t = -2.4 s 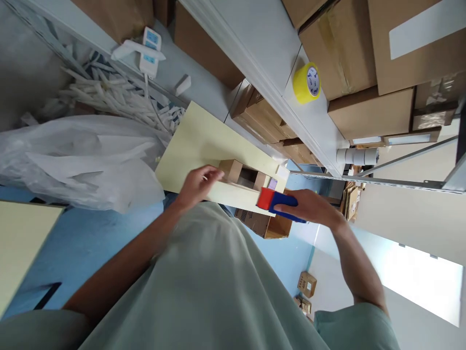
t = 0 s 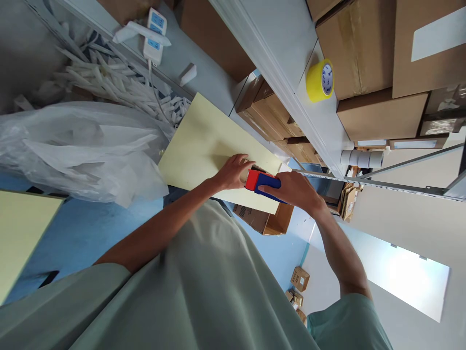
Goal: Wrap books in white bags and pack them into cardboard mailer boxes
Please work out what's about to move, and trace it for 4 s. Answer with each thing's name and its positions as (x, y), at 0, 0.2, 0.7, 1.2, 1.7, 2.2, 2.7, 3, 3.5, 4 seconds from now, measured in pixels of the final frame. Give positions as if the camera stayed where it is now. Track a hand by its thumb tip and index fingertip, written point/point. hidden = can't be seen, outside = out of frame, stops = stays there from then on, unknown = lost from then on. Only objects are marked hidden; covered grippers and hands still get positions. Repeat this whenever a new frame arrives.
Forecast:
small brown cardboard mailer box: (246, 173) (246, 173) (247, 169) (249, 173) (246, 174) (252, 173) (253, 177) stops
orange and blue tape dispenser: (264, 184) (264, 183) (262, 183) (283, 188) (274, 184) (269, 184) (291, 192) (284, 190) (272, 186) (269, 185)
left hand: (247, 182)/(255, 165) (247, 182)/(256, 165) (241, 174)/(245, 174) (239, 176)/(245, 169) (239, 177)/(244, 169) (257, 176)/(243, 161) stops
right hand: (259, 187)/(278, 190) (259, 186)/(277, 190) (258, 186)/(275, 189) (278, 187)/(288, 195) (269, 185)/(275, 188) (268, 184)/(269, 183) (288, 193)/(290, 197) (283, 191)/(285, 191) (271, 188)/(272, 189) (268, 187)/(269, 190)

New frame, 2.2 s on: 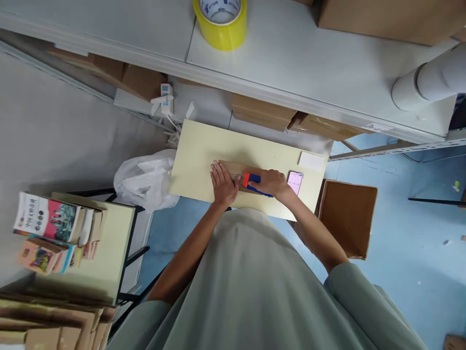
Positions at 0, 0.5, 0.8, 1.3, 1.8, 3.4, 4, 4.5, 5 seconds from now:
small brown cardboard mailer box: (236, 173) (241, 177) (242, 178) (242, 177) (242, 178) (219, 174) (217, 171) stops
orange and blue tape dispenser: (257, 183) (290, 190) (292, 188) (275, 185) (277, 184) (250, 205) (261, 203) (260, 190) (261, 188)
left hand: (239, 175)/(222, 163) (240, 174)/(220, 161) (241, 174)/(221, 161) (244, 175)/(220, 162) (243, 176)/(221, 162) (198, 189)/(196, 173) (246, 179)/(249, 165) stops
right hand: (250, 183)/(261, 182) (278, 191)/(294, 198) (286, 190)/(297, 189) (272, 187)/(279, 188) (273, 186)/(281, 190) (246, 209)/(254, 210) (254, 212)/(264, 201) (254, 200)/(261, 188) (254, 198)/(262, 187)

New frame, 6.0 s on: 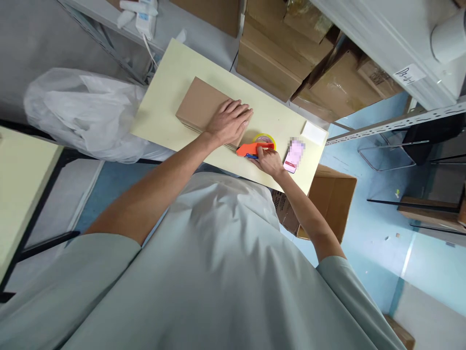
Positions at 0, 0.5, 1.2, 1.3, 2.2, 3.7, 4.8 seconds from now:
small brown cardboard mailer box: (209, 110) (202, 119) (203, 120) (204, 119) (213, 131) (195, 143) (212, 127)
orange and blue tape dispenser: (256, 149) (244, 159) (260, 121) (256, 120) (239, 155) (247, 156) (236, 169)
left hand: (247, 124)/(254, 113) (235, 129)/(242, 122) (232, 128)/(237, 124) (232, 129)/(239, 125) (234, 113)/(231, 110) (222, 133)/(209, 110) (238, 144)/(243, 145)
right hand: (248, 157)/(257, 149) (237, 166)/(243, 160) (254, 126)/(260, 120) (252, 125)/(257, 118) (245, 160)/(237, 157) (251, 163)/(247, 160) (239, 176)/(234, 174)

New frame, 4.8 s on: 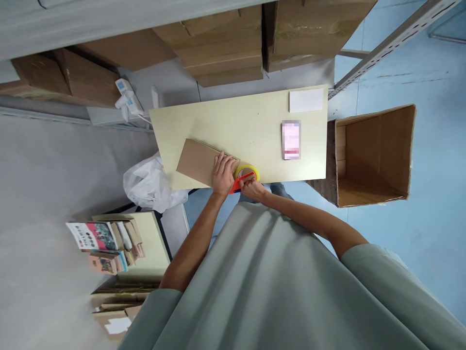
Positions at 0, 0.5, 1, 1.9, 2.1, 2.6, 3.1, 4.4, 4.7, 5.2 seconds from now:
small brown cardboard mailer box: (205, 163) (207, 162) (206, 162) (199, 164) (187, 171) (187, 171) (187, 171) (204, 159) stops
orange and blue tape dispenser: (244, 179) (258, 140) (256, 134) (240, 131) (230, 93) outside outside stops
left hand: (229, 166)/(236, 160) (233, 168)/(238, 161) (237, 167)/(237, 162) (233, 166)/(234, 155) (211, 146)/(221, 137) outside (172, 143)/(178, 141) (183, 154)/(191, 157) (182, 153)/(191, 154) (182, 150)/(189, 160)
right hand: (248, 186)/(245, 183) (259, 148)/(258, 141) (256, 144)/(254, 133) (231, 141)/(244, 130) (215, 110)/(241, 94) outside (223, 109)/(247, 102) (240, 157)/(242, 158) (234, 155)/(243, 156) (236, 157)/(239, 160)

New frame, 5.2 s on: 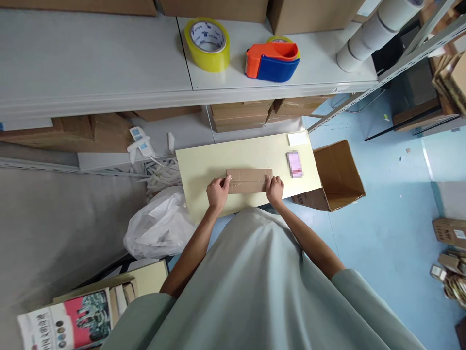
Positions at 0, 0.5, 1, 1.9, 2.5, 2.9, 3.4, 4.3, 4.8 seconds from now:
small brown cardboard mailer box: (248, 181) (254, 161) (250, 163) stops
white shipping label: (297, 139) (297, 139) (297, 139) (297, 139) (295, 137) (298, 135) (301, 133) (314, 130) (316, 134)
left hand: (229, 175)/(228, 185) (236, 175)/(235, 176) (228, 185)/(229, 177) (286, 150)/(279, 138) (287, 150)/(280, 139) (290, 143)/(283, 136) (294, 136)/(294, 137) (301, 147)/(300, 137) (301, 149)/(300, 139)
right hand: (268, 176)/(265, 180) (271, 173)/(271, 170) (277, 174)/(273, 163) (300, 140)/(299, 140) (304, 136)/(302, 139) (306, 133)/(302, 139) (297, 140)/(300, 131) (319, 130)/(315, 139) (318, 135)/(316, 144)

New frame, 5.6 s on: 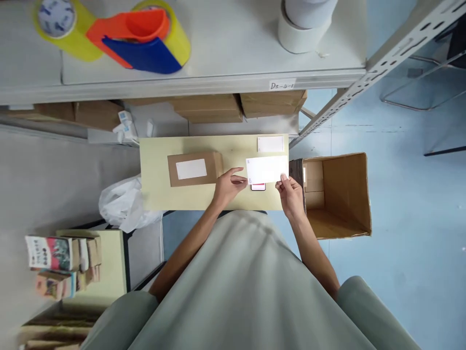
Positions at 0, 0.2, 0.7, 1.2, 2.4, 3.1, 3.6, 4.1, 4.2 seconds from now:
white shipping label: (267, 169) (253, 175) (244, 178) (245, 182) (185, 207) (119, 199) (103, 191) (111, 192) (113, 194)
label backing paper: hidden hidden hidden hidden hidden hidden (111, 174) (46, 159) (51, 172)
left hand: (248, 183)/(245, 170) (237, 192)/(237, 186) (226, 201)/(228, 204) (229, 204)/(229, 206) (183, 216)/(186, 220) (115, 202)/(130, 192) (110, 172)/(115, 174) (77, 161)/(54, 158) (92, 164)/(84, 155)
right hand: (283, 175)/(283, 186) (270, 176)/(271, 187) (263, 180)/(265, 191) (263, 184)/(266, 194) (192, 215)/(192, 220) (105, 207)/(112, 212) (98, 202)/(112, 207) (102, 199)/(120, 204) (107, 198)/(125, 202)

